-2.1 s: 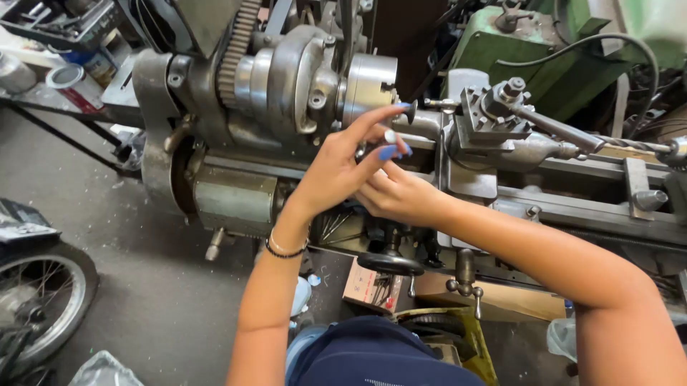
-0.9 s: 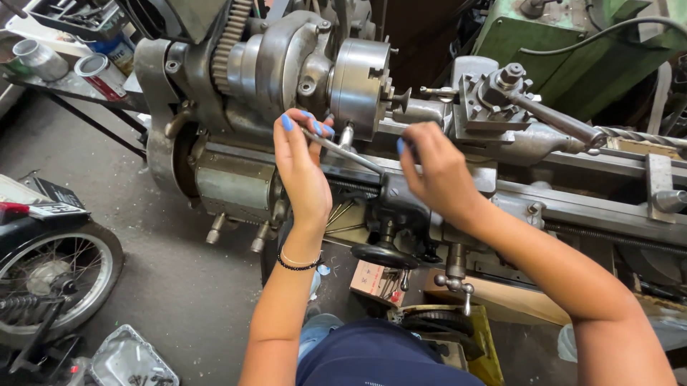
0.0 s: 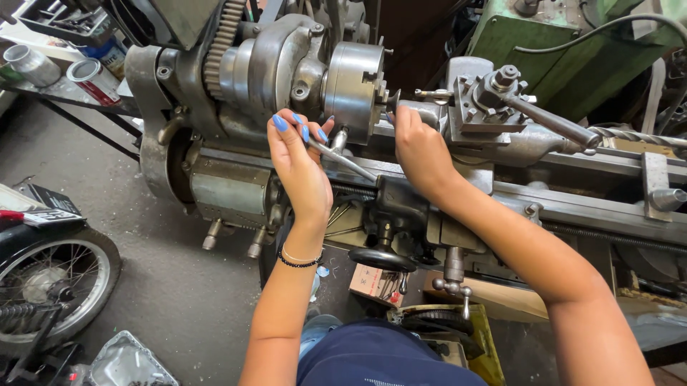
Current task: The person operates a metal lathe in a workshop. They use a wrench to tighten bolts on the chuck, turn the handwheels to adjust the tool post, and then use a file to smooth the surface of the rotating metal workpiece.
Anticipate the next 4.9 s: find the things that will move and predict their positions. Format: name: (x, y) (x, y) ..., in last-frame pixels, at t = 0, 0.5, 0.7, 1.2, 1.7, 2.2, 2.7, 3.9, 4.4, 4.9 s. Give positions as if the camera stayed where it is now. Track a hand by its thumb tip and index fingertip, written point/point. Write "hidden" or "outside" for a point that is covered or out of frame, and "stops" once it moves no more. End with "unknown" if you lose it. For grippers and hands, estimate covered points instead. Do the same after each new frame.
left hand: (276, 121)/(300, 124) (276, 122)/(300, 123) (277, 121)/(301, 124) (280, 122)/(302, 123) (279, 122)/(301, 124) (280, 122)/(302, 124) (281, 121)/(303, 123) (280, 122)/(303, 123) (272, 118)/(297, 122) (326, 145)/(317, 144)
right hand: (392, 119)/(401, 123) (393, 131)/(408, 96) (392, 117)/(396, 90) (399, 104)/(392, 101) (407, 97)/(391, 101) (395, 108)/(394, 102) (399, 105)/(396, 98) (397, 109)/(398, 89) (352, 200)/(365, 166) (358, 167)/(353, 148)

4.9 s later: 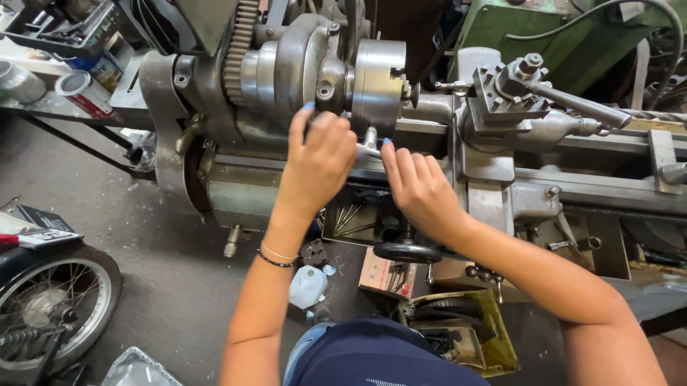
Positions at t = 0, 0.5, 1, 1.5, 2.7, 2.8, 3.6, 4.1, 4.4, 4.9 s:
left hand: (360, 142)/(349, 142) (372, 155)/(362, 162) (345, 142)/(359, 163) (390, 142)/(403, 156) (350, 141)/(379, 169) (346, 139)/(383, 165) (349, 140)/(383, 167) (348, 141)/(382, 166) (350, 142)/(379, 171) (344, 121)/(349, 132)
right hand: (393, 162)/(386, 144) (380, 139)/(372, 124) (378, 140)/(379, 133) (310, 140)/(339, 140) (426, 92)/(414, 65) (432, 104)/(426, 90) (414, 103)/(417, 98) (417, 105)/(419, 112) (423, 101)/(424, 101) (378, 158)/(397, 152)

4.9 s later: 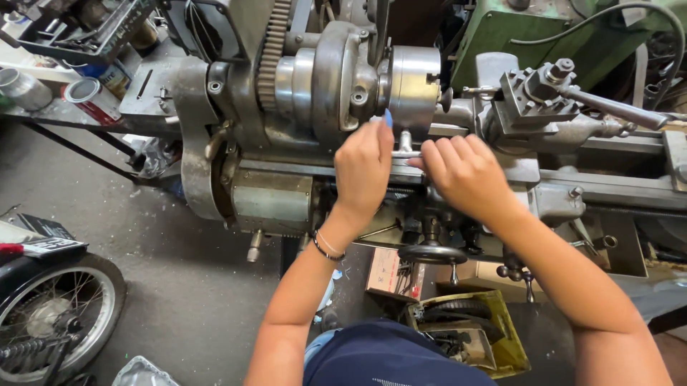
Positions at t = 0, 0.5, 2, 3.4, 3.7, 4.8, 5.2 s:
T-handle chuck key: (405, 152) (384, 153) hidden (402, 170) (405, 154) (397, 151) (403, 153)
left hand: (385, 124)/(386, 135) (523, 137)/(506, 132) (443, 206)/(447, 197) (418, 181)/(401, 184) (412, 181)/(399, 182) (353, 178)/(372, 156) (383, 185)/(382, 164)
right hand: (418, 160)/(434, 154) (395, 172)/(391, 174) (450, 176)/(385, 158) (406, 143)/(413, 141) (410, 149)/(410, 145) (419, 151)/(406, 148) (416, 143)/(417, 141)

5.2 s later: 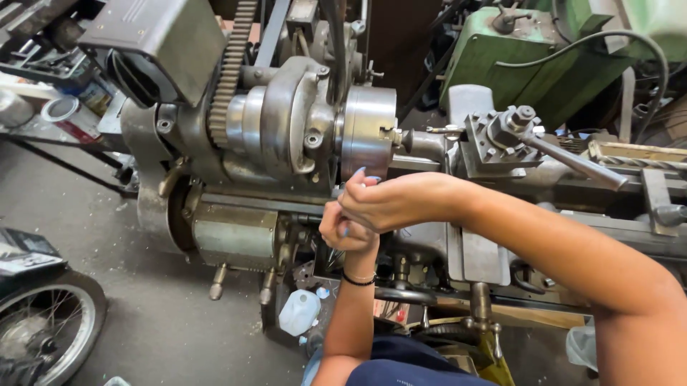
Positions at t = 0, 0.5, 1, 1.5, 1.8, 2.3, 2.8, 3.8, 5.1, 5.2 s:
T-handle chuck key: (359, 198) (359, 205) (367, 200) (357, 223) (367, 213) (362, 254) (360, 243) hidden hidden hidden
left hand: (339, 230)/(343, 205) (347, 234)/(342, 209) (354, 226)/(345, 204) (360, 238)/(356, 201) (372, 212)/(381, 197) (361, 269)/(370, 265) (342, 253)/(352, 253) (397, 302)/(404, 287) (433, 311)/(421, 294) (433, 311)/(421, 295)
right hand: (366, 194)/(370, 190) (380, 193)/(380, 199) (388, 188)/(383, 197) (377, 212)/(353, 202) (390, 268)/(381, 248) (392, 294)/(404, 266) (481, 314)/(505, 310) (473, 316)/(488, 320) (461, 339)/(502, 310) (457, 346)/(525, 331)

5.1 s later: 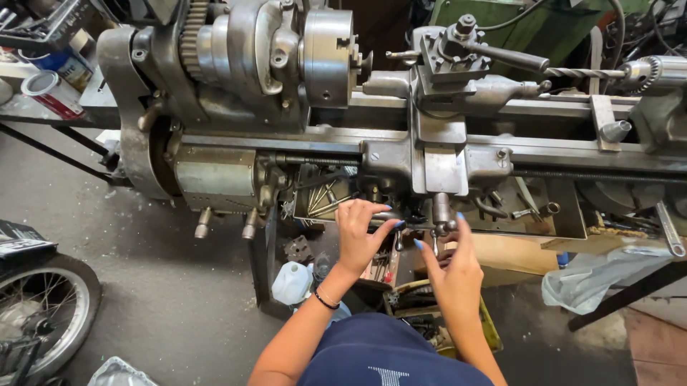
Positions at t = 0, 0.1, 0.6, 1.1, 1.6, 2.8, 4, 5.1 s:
steel ball crank handle: (441, 228) (442, 228) (441, 229) (443, 229) (437, 230) (437, 230) (437, 230) (425, 223)
lathe carriage with tool post: (453, 59) (452, 60) (452, 59) (451, 57) (453, 58) (449, 61) (438, 61) (434, 55)
left hand: (398, 222)/(387, 211) (397, 223)/(387, 211) (398, 222)/(388, 212) (399, 222)/(388, 213) (384, 217)/(377, 211) (334, 207)/(345, 202) (340, 212)/(341, 213) (381, 215)/(375, 202)
right hand: (423, 245)/(460, 218) (418, 249)/(473, 221) (419, 236)/(454, 226) (449, 235)/(426, 221) (422, 234)/(401, 250) (335, 227)/(346, 252) (331, 240)/(329, 246) (432, 221)/(423, 237)

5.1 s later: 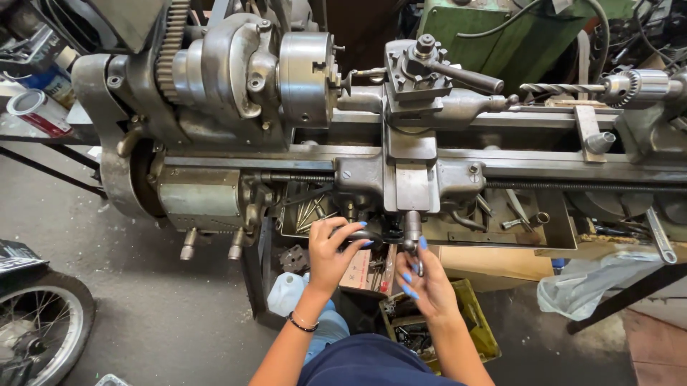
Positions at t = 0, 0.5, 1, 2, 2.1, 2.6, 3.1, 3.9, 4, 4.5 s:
dark carriage handwheel: (352, 236) (352, 237) (353, 237) (350, 238) (347, 236) (336, 239) (336, 239) (346, 239) (349, 237) (354, 235)
left hand: (367, 239)/(362, 225) (368, 238)/(362, 228) (370, 239)/(366, 229) (359, 236)/(354, 229) (358, 237)/(354, 229) (102, 101)/(98, 98) outside/(89, 45) (326, 226)/(329, 225) (349, 232)/(350, 225) (377, 244)/(362, 233)
right hand: (420, 244)/(411, 259) (403, 255)/(421, 260) (419, 275)/(415, 256) (408, 261)/(407, 254) (413, 265)/(408, 253) (307, 275)/(323, 263) (244, 276)/(260, 283) (391, 260)/(438, 250) (395, 257)/(439, 251) (394, 261)/(431, 251)

